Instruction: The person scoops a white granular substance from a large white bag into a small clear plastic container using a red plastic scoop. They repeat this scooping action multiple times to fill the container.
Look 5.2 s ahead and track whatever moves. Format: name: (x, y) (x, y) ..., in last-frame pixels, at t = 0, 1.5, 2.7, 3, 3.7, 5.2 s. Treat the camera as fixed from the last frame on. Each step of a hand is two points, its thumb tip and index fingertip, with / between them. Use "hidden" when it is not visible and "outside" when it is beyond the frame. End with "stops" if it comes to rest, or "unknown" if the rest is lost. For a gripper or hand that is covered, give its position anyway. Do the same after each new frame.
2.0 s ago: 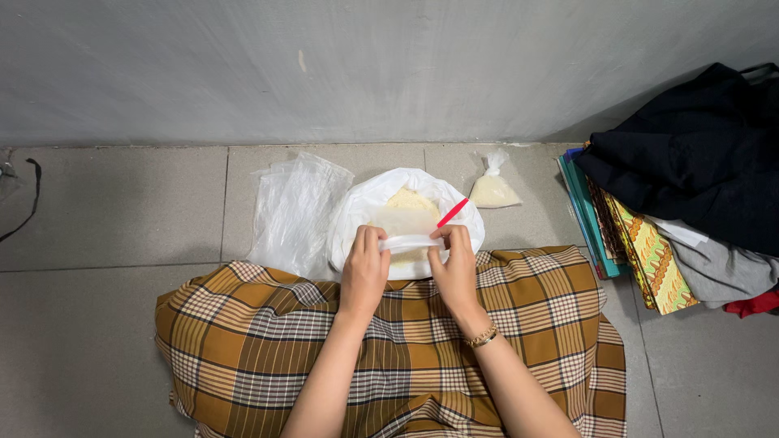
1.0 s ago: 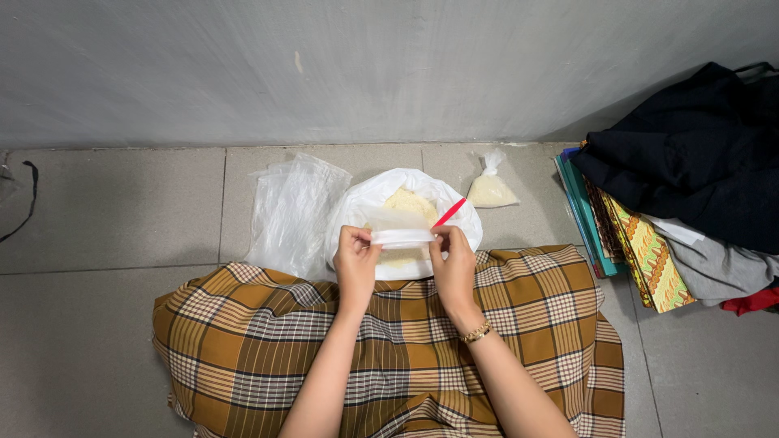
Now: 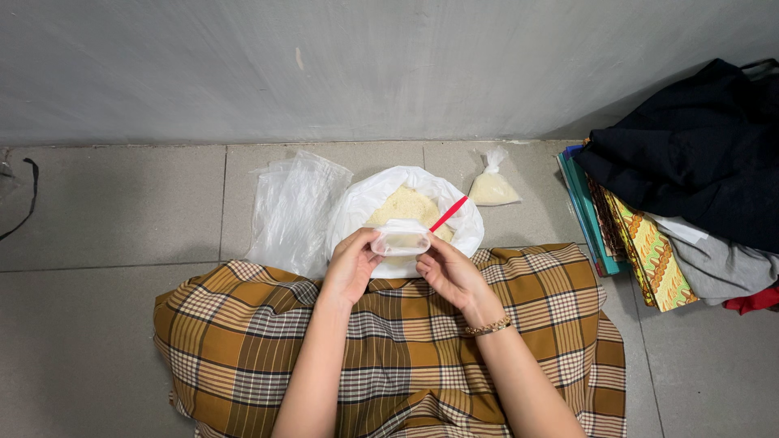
small clear plastic bag: (400, 238) (400, 237) (406, 242) (404, 243) (403, 242) (412, 250)
left hand: (372, 233)/(377, 232) (373, 235)/(367, 234) (386, 245)/(378, 233) (382, 243)/(378, 234) (374, 238)/(368, 229) (386, 240)/(390, 230)
right hand: (430, 235)/(424, 240) (431, 242)/(436, 241) (425, 244)/(431, 234) (427, 248)/(436, 234) (429, 248)/(437, 236) (400, 217)/(405, 227)

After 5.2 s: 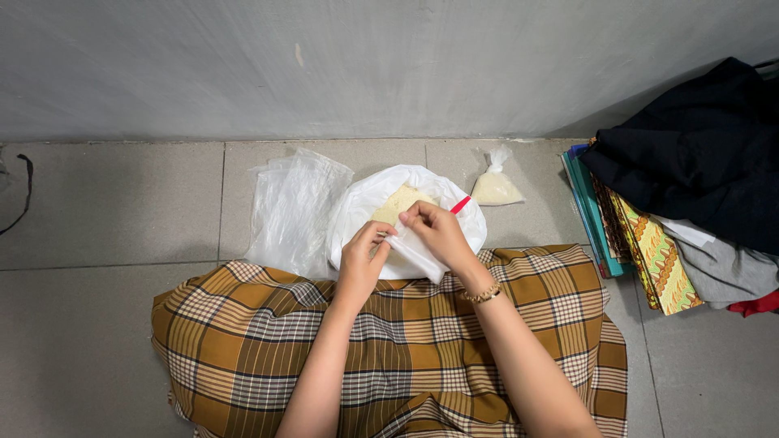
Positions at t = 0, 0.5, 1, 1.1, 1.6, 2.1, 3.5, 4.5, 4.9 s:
small clear plastic bag: (414, 252) (413, 249) (402, 230) (402, 229) (403, 224) (408, 231) (395, 236) (408, 241) (414, 238)
left hand: (388, 242)/(392, 231) (382, 236)/(386, 227) (380, 230)/(373, 210) (400, 240)/(385, 222) (406, 247)/(395, 217) (411, 257)/(401, 222) (374, 237)/(378, 220) (385, 249)/(391, 231) (394, 254)/(400, 233)
right hand: (402, 217)/(407, 227) (416, 208)/(413, 219) (421, 239)/(422, 246) (421, 239)/(421, 245) (418, 246)/(420, 244) (417, 237)/(418, 235) (415, 251)/(425, 237) (423, 242)/(433, 231) (414, 252)/(418, 232)

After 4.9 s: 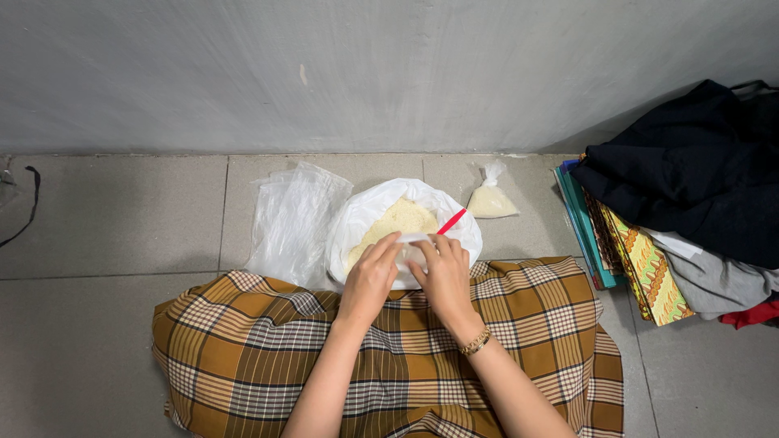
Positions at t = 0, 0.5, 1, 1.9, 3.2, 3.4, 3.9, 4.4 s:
small clear plastic bag: (411, 249) (393, 241) (365, 232) (369, 232) (374, 233) (379, 236) (392, 246) (393, 243)
red plastic spoon: (448, 225) (448, 225) (448, 225) (444, 238) (460, 222) (460, 228) (429, 241) (410, 247)
left hand: (393, 264)/(398, 244) (378, 252)/(381, 234) (352, 248)/(351, 228) (358, 244)/(357, 229) (362, 246)/(361, 229) (367, 249)/(365, 231) (383, 261)/(383, 235) (381, 258)/(383, 233)
right hand: (412, 263)/(416, 244) (438, 244)/(438, 234) (471, 229)/(472, 221) (452, 242)/(446, 237) (483, 223)/(468, 224) (485, 227)/(470, 229) (444, 239)/(435, 241) (413, 257)/(409, 250)

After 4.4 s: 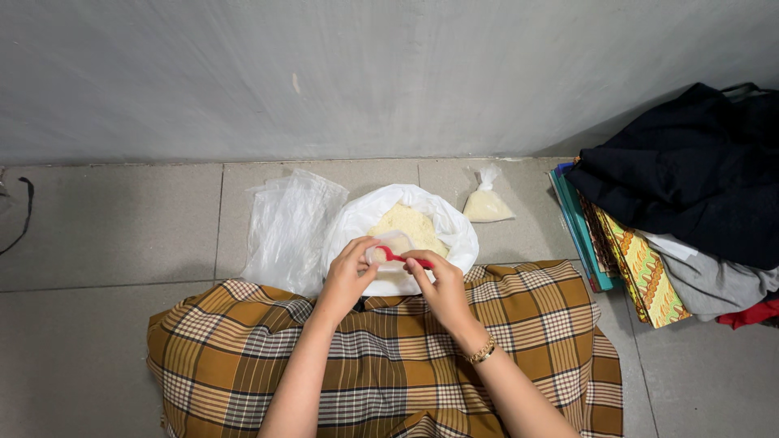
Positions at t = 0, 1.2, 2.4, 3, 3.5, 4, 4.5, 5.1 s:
red plastic spoon: (403, 258) (465, 230) (451, 231) (436, 244) (413, 257) (405, 260) (434, 245) (458, 235)
left hand: (378, 264)/(379, 240) (366, 259)/(365, 237) (365, 257)/(363, 236) (370, 261)/(369, 240) stops
right hand: (409, 263)/(405, 256) (488, 228)/(478, 229) (478, 227)/(466, 229) (460, 238)/(449, 240) (420, 267)/(418, 259) (410, 272)/(408, 262) (455, 245)/(447, 242) (474, 231)/(467, 232)

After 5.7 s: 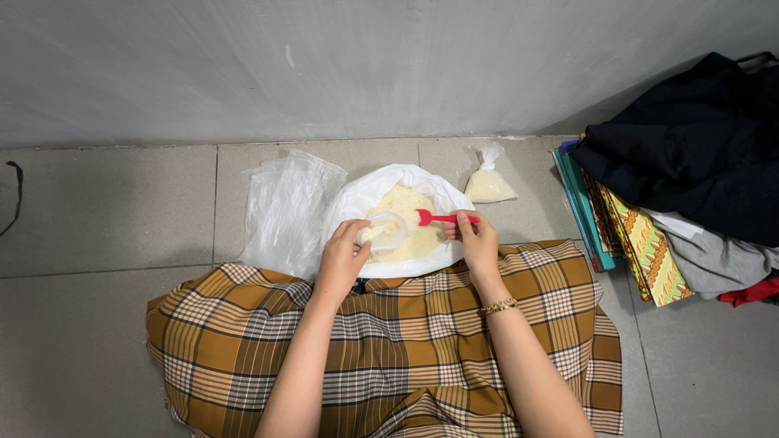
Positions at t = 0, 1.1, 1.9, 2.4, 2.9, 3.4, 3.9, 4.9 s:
red plastic spoon: (444, 218) (431, 228) (402, 244) (417, 235) (460, 221) (446, 225) (454, 223) (424, 232)
right hand: (462, 213)/(452, 216) (454, 220)/(444, 223) (412, 252)/(408, 244) (437, 234)/(430, 230) (479, 215)/(472, 217) (465, 218)/(458, 221) (476, 216)/(466, 219) (434, 238)/(432, 233)

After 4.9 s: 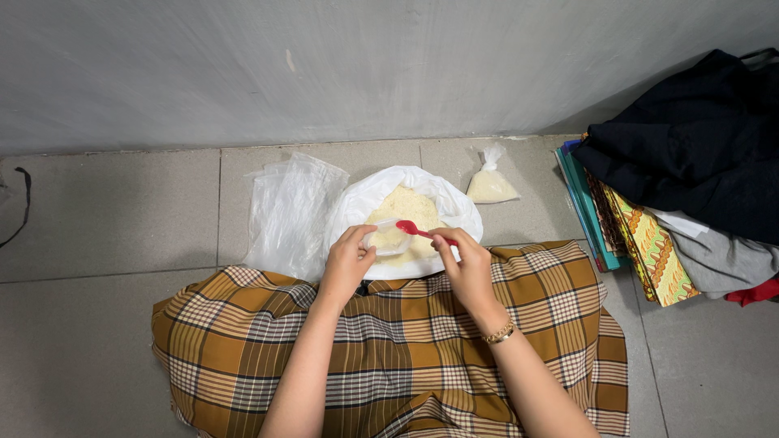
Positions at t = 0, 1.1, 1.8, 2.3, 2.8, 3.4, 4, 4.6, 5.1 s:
red plastic spoon: (426, 234) (455, 222) (451, 235) (456, 232) (460, 226) (427, 234) (414, 240) (463, 222) (443, 220)
right hand: (436, 239)/(434, 235) (479, 220)/(469, 220) (465, 225)/(460, 230) (477, 222)/(470, 227) (485, 218)/(476, 222) (437, 240)/(435, 235) (423, 247)/(422, 240) (484, 219)/(477, 219) (460, 214)/(454, 216)

